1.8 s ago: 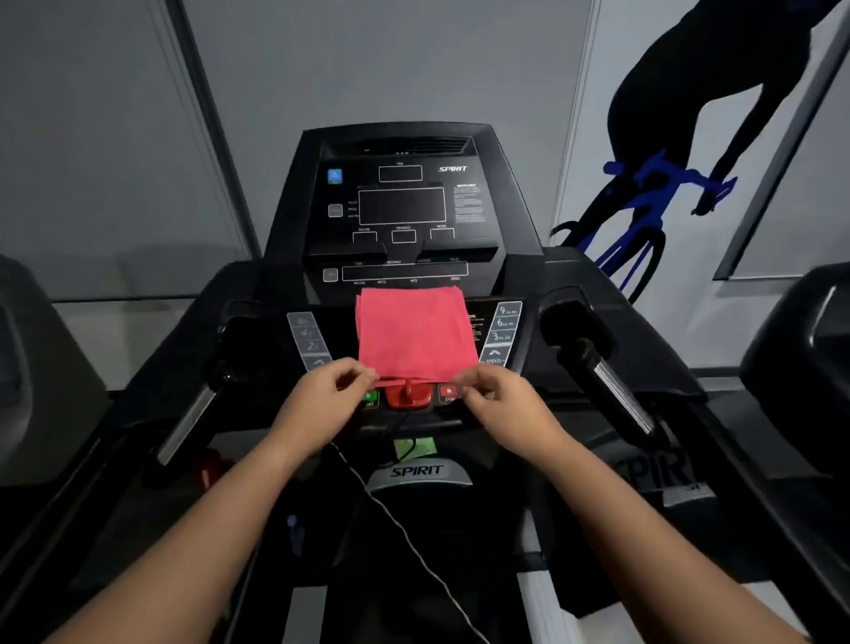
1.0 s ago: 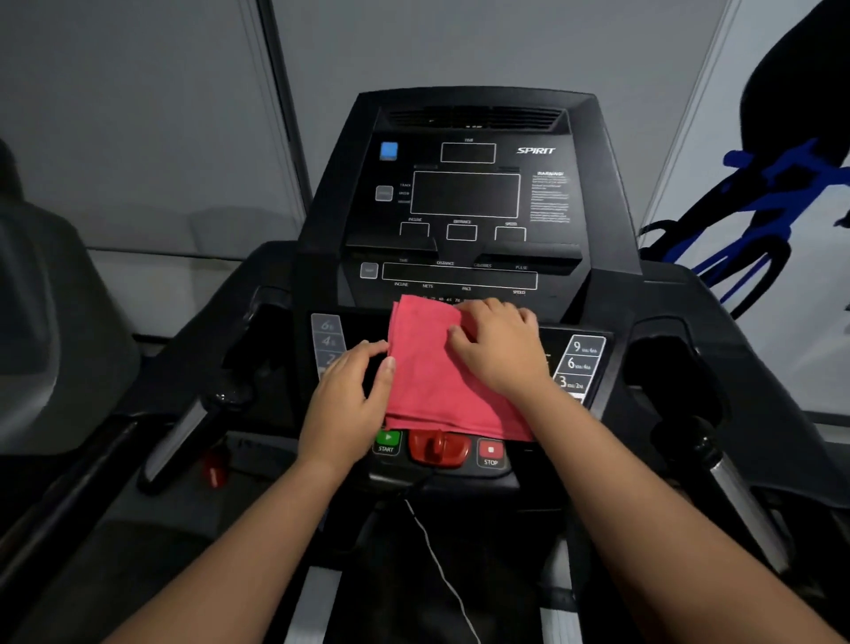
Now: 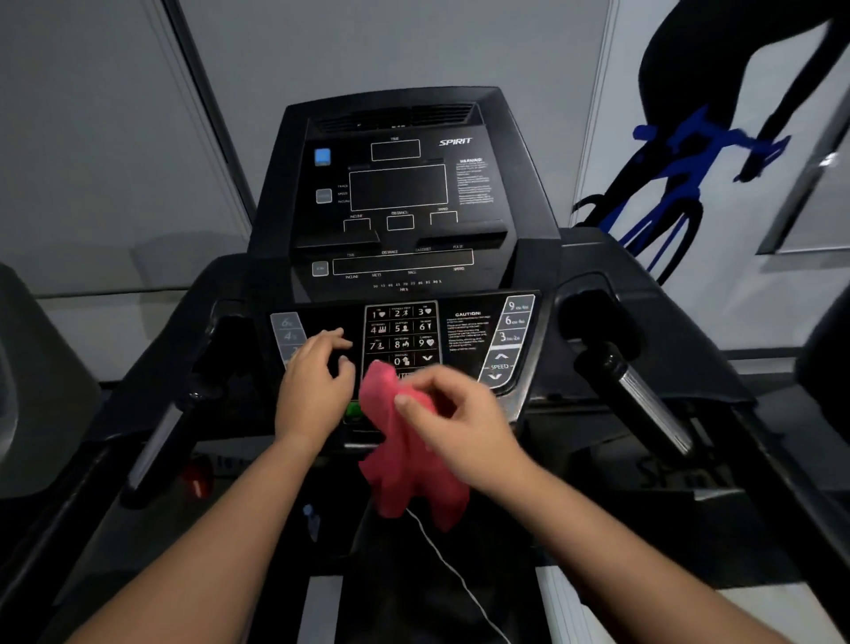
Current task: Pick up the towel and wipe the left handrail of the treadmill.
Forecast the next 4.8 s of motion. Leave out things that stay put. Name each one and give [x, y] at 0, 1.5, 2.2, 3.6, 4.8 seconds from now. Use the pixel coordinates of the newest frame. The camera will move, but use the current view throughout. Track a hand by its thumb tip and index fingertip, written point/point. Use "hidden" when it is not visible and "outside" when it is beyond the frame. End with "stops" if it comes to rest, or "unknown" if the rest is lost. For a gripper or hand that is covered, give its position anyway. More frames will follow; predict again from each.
pink towel: [409, 449] outside outside outside outside
left hand: [343, 358]/[352, 346] outside outside outside outside
right hand: [397, 399]/[391, 399] outside outside outside outside

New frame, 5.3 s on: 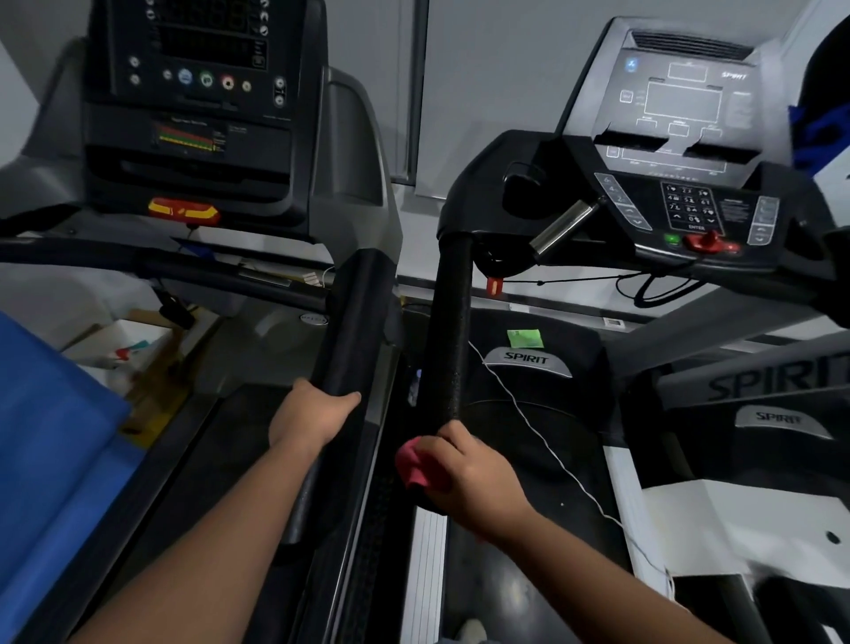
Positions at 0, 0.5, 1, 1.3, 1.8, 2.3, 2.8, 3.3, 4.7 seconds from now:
pink towel: [420, 465] [416, 485] [469, 488] [435, 503] [451, 537] [474, 515] [479, 506] [456, 493] [426, 477]
right hand: [410, 481]/[410, 444] [407, 507]/[409, 463] [403, 510]/[407, 477] [431, 526]/[426, 497] [459, 492]/[455, 479] [391, 532]/[394, 505] [385, 538]/[414, 493] [411, 499]/[426, 480] [403, 488]/[394, 475]

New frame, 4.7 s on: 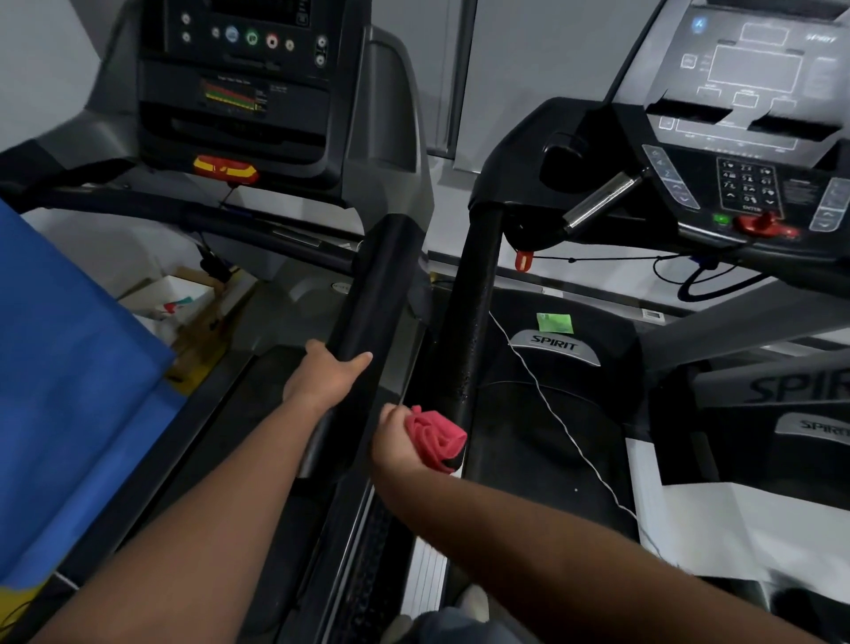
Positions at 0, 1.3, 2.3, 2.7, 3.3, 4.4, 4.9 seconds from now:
pink towel: [434, 438] [421, 496] [460, 419] [468, 449] [441, 411] [402, 436] [461, 449]
right hand: [411, 446]/[404, 433] [443, 423]/[417, 430] [457, 406]/[460, 399] [390, 441]/[393, 428] [434, 410]/[437, 408] [403, 446]/[402, 416] [391, 430]/[390, 413]

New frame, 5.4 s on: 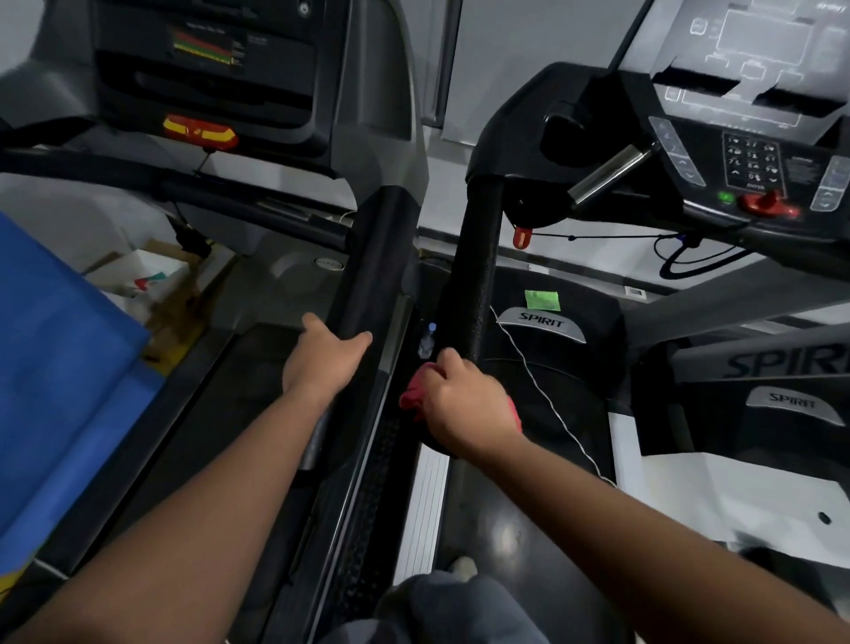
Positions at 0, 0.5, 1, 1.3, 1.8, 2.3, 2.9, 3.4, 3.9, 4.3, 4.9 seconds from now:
pink towel: [432, 397] [477, 405] [445, 385] [465, 407] [475, 426] [497, 422] [445, 474] [430, 476] [475, 399] [485, 428] [463, 402]
right hand: [418, 393]/[426, 377] [392, 401]/[389, 385] [446, 397]/[447, 377] [390, 416]/[393, 402] [478, 410]/[473, 409] [411, 424]/[421, 407] [468, 396]/[448, 407] [425, 399]/[422, 407] [465, 371]/[476, 378] [405, 402]/[407, 383] [388, 412]/[388, 389]

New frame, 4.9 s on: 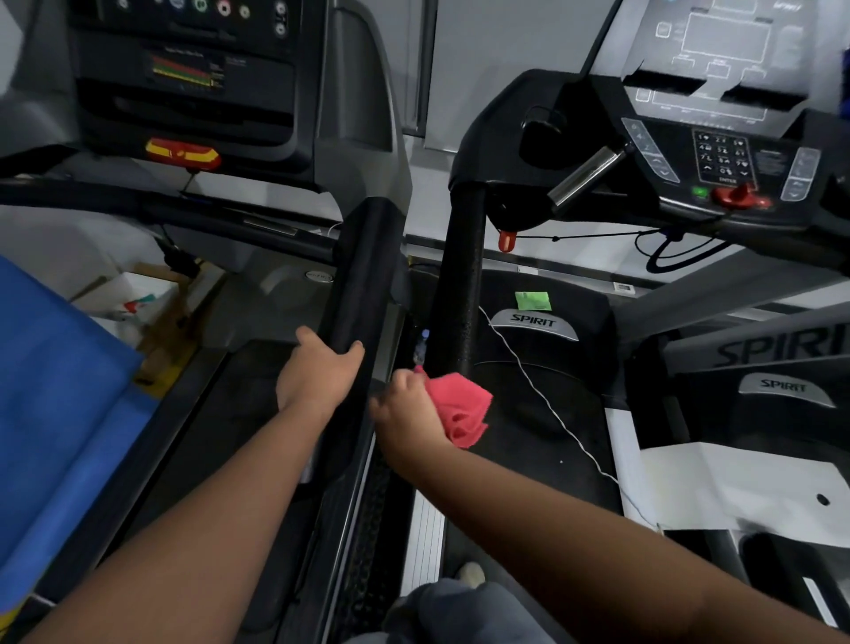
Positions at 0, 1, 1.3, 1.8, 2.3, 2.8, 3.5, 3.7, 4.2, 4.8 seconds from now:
pink towel: [456, 405] [450, 401] [418, 392] [485, 406] [443, 381] [436, 406] [488, 398] [483, 394] [460, 383] [438, 393]
right hand: [382, 419]/[381, 396] [388, 438]/[387, 419] [424, 400]/[426, 391] [416, 386]/[409, 371] [444, 375]/[450, 358] [410, 414]/[416, 399] [407, 381]/[411, 372] [389, 413]/[406, 402] [472, 368]/[466, 371] [441, 386]/[439, 383]

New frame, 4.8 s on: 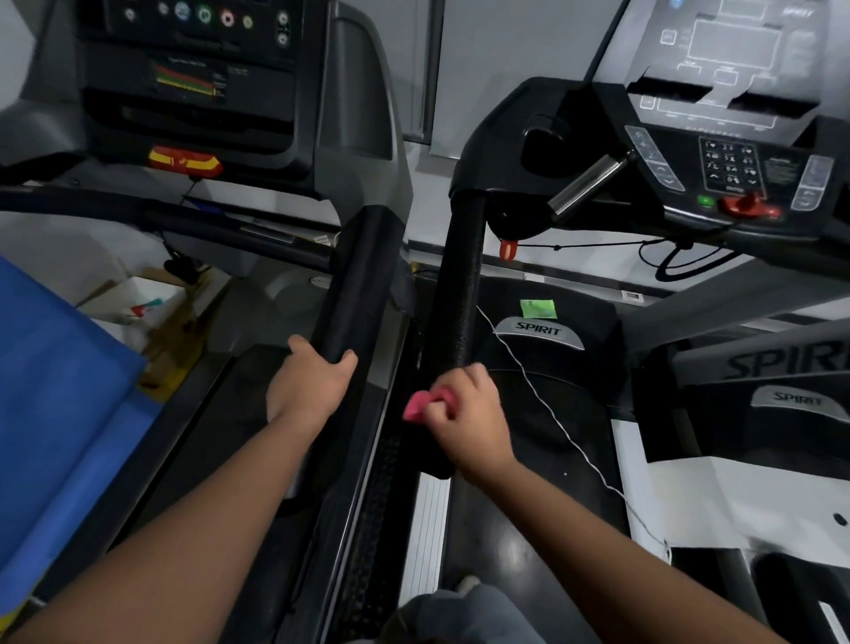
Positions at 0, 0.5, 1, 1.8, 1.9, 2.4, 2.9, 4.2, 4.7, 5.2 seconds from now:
pink towel: [430, 406] [467, 420] [467, 446] [449, 399] [472, 400] [467, 398] [467, 394] [430, 400] [441, 406] [465, 388]
right hand: [433, 399]/[431, 396] [461, 381]/[456, 389] [468, 385]/[461, 393] [424, 408]/[411, 380] [417, 384]/[411, 364] [396, 428]/[401, 416] [390, 427]/[400, 417] [420, 414]/[395, 410] [403, 429]/[395, 423] [388, 394]/[391, 380]

